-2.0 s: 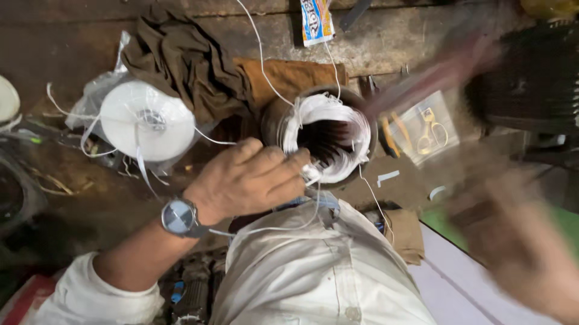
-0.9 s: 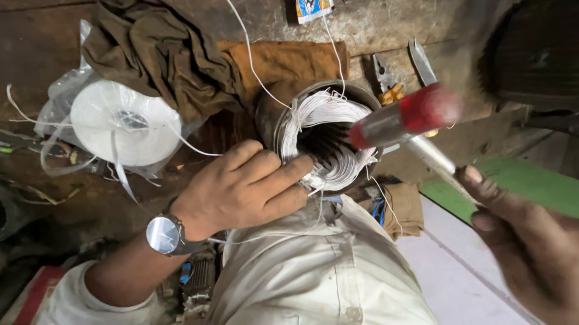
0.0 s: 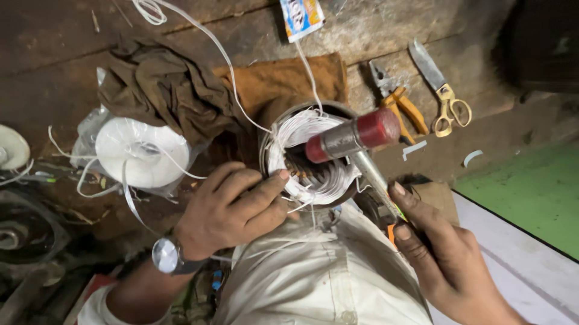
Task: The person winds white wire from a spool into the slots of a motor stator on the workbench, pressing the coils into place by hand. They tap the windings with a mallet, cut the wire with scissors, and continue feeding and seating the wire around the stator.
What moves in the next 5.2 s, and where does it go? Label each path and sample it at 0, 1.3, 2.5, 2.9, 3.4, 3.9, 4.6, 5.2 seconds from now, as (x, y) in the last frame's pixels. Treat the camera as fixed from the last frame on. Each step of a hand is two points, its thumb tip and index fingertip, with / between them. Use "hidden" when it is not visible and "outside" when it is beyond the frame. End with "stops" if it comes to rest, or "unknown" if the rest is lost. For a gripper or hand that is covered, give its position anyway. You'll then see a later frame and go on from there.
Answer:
red-tipped mallet with metal handle: (364, 164) (399, 79) stops
gold-handled scissors: (442, 91) (442, 91) (442, 91) (442, 91) (442, 91) (442, 91) (450, 94) (339, 136)
white binding tape strand: (294, 237) (310, 216) (306, 233) (302, 210) (277, 207) (266, 200) (355, 224) (318, 232)
left hand: (295, 213)/(280, 203) (268, 234)/(253, 225) (309, 277)/(303, 245) (309, 255)/(309, 245) (249, 203)/(229, 210) (225, 196)/(205, 219) (340, 208)/(337, 194) (334, 248)/(321, 248)
right hand: (404, 237)/(401, 199) (314, 216)/(330, 200) (317, 247)/(320, 227) (325, 216)/(318, 212) (399, 191)/(389, 198) (380, 185)/(369, 178) (452, 128)/(440, 122) (385, 171)/(387, 146)

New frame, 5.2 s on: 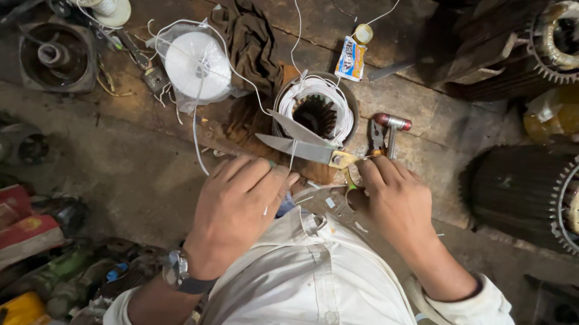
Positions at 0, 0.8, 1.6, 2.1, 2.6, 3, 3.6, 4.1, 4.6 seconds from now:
gold-handled scissors: (333, 158) (353, 176) (378, 187) (377, 192) (357, 187) (346, 167) (327, 150) (329, 154) (426, 174)
white binding tape strand: (291, 161) (285, 150) (256, 154) (268, 151) (281, 147) (293, 143) (293, 144) (234, 130) (193, 125)
left hand: (294, 182)/(285, 177) (282, 168)/(271, 167) (231, 179)/(220, 179) unknown
right hand: (353, 195)/(364, 172) (364, 210)/(387, 192) (380, 215)/(394, 203) (392, 225)/(413, 202) (376, 218)/(387, 200) (358, 197)/(368, 177) (347, 181)/(355, 160) (355, 186)/(362, 174) (428, 194)/(437, 191)

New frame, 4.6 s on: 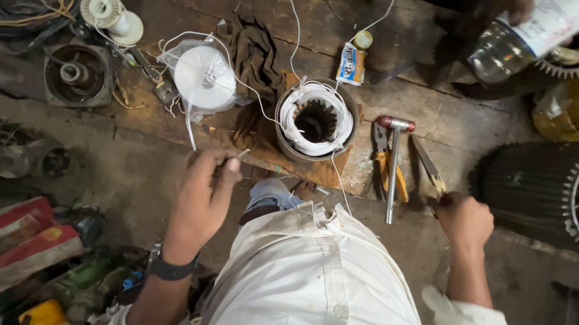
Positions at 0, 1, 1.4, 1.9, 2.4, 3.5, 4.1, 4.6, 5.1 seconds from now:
white binding tape strand: (192, 137) (308, 177) (311, 167) (338, 147) (327, 146) (316, 161) (316, 161) (315, 124) (323, 130)
white lead wire: (364, 32) (364, 32) (416, 77) (395, 186) (396, 197) (352, 128) (361, 127) (366, 137) (362, 157)
left hand: (235, 163)/(232, 157) (330, 89)/(329, 78) (331, 91)/(347, 84) (341, 89)/(356, 83) (329, 120)/(336, 109) (319, 113)/(332, 104) (327, 110)/(331, 104) (315, 105)/(334, 92) (313, 115)/(310, 111)
right hand: (438, 200)/(448, 197) (343, 189)/(338, 181) (352, 190)/(353, 177) (363, 128)/(368, 115) (366, 115)/(371, 115) (364, 89)/(385, 96) (391, 135)/(388, 135) (382, 119)/(378, 95) (345, 100)/(343, 81)

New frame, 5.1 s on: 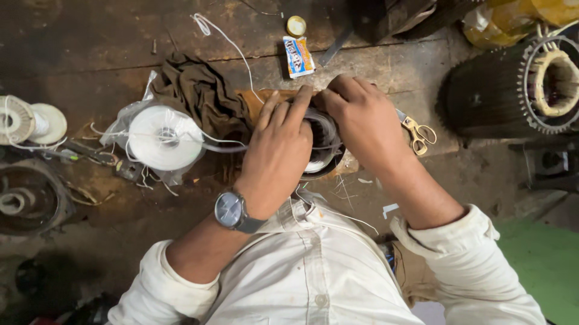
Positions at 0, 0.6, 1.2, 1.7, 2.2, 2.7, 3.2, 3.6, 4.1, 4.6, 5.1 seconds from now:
white binding tape strand: (324, 147) (253, 143) (318, 129) (337, 115) (353, 150) (337, 99) (232, 137) (234, 141) (247, 152) (253, 158) (350, 104)
white lead wire: (359, 146) (364, 169) stops
left hand: (303, 133)/(296, 129) (314, 111)/(304, 112) (313, 133)/(302, 127) (308, 142)/(299, 119) (309, 136)/(302, 135) (304, 134)/(295, 136) (300, 124)/(295, 127) (298, 114)/(294, 118) (296, 108)/(293, 111) (302, 111)/(297, 111) (318, 124)/(308, 120)
right hand: (330, 108)/(319, 92) (309, 86)/(305, 63) (305, 123)/(306, 109) (330, 102)/(336, 97) (375, 125)/(369, 124) (360, 99)/(353, 91) (328, 103)/(322, 94) (315, 96)/(302, 90) (301, 98)/(284, 97) (290, 117)/(275, 105) (322, 110)/(320, 93)

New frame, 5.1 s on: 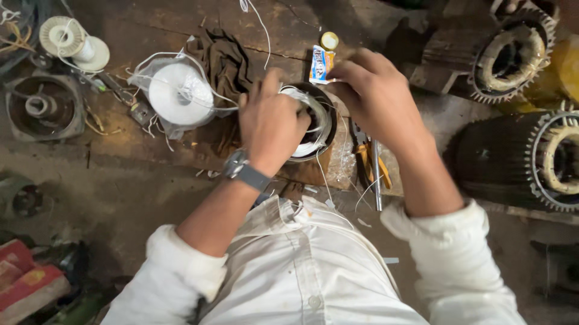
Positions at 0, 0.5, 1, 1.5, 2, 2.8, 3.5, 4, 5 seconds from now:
red-tipped mallet with metal handle: (375, 167) (375, 167) (375, 167) (375, 167) (375, 167) (373, 126) (301, 103) (348, 108) (357, 107)
white binding tape strand: (330, 81) (304, 94) (307, 119) (296, 119) (308, 117) (304, 126) (304, 130) (302, 124) (301, 133)
white lead wire with looped end: (266, 32) (266, 32) (266, 32) (266, 32) (266, 32) (251, 25) (242, 30) (233, 45) (233, 45)
left hand: (310, 111)/(302, 106) (288, 97)/(286, 89) (311, 76)/(303, 70) (354, 71)/(355, 50) (336, 33)/(352, 10) (313, 97)/(306, 74) (289, 104)/(288, 83) (289, 104)/(281, 89) (299, 108)/(288, 87)
right hand: (308, 86)/(308, 68) (290, 121)/(296, 96) (285, 161)/(284, 144) (251, 182)/(245, 167) (285, 172)/(286, 169) (365, 143)/(375, 131) (361, 167)/(347, 132) (368, 159)/(362, 122) (370, 178)/(377, 147)

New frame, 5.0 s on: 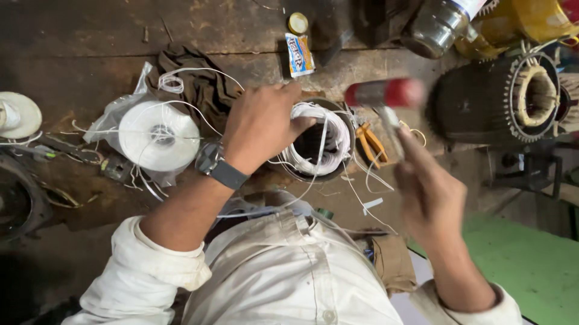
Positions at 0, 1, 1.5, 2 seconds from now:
red-tipped mallet with metal handle: (391, 117) (424, 150) (405, 112) (406, 133)
white binding tape strand: (322, 146) (318, 145) (319, 147) (313, 179)
left hand: (311, 120)/(293, 100) (311, 121)/(293, 99) (315, 125)/(303, 100) (359, 75)/(340, 75)
right hand: (400, 172)/(402, 142) (408, 188)/(412, 160) (405, 140)/(409, 114) (331, 176)/(314, 159)

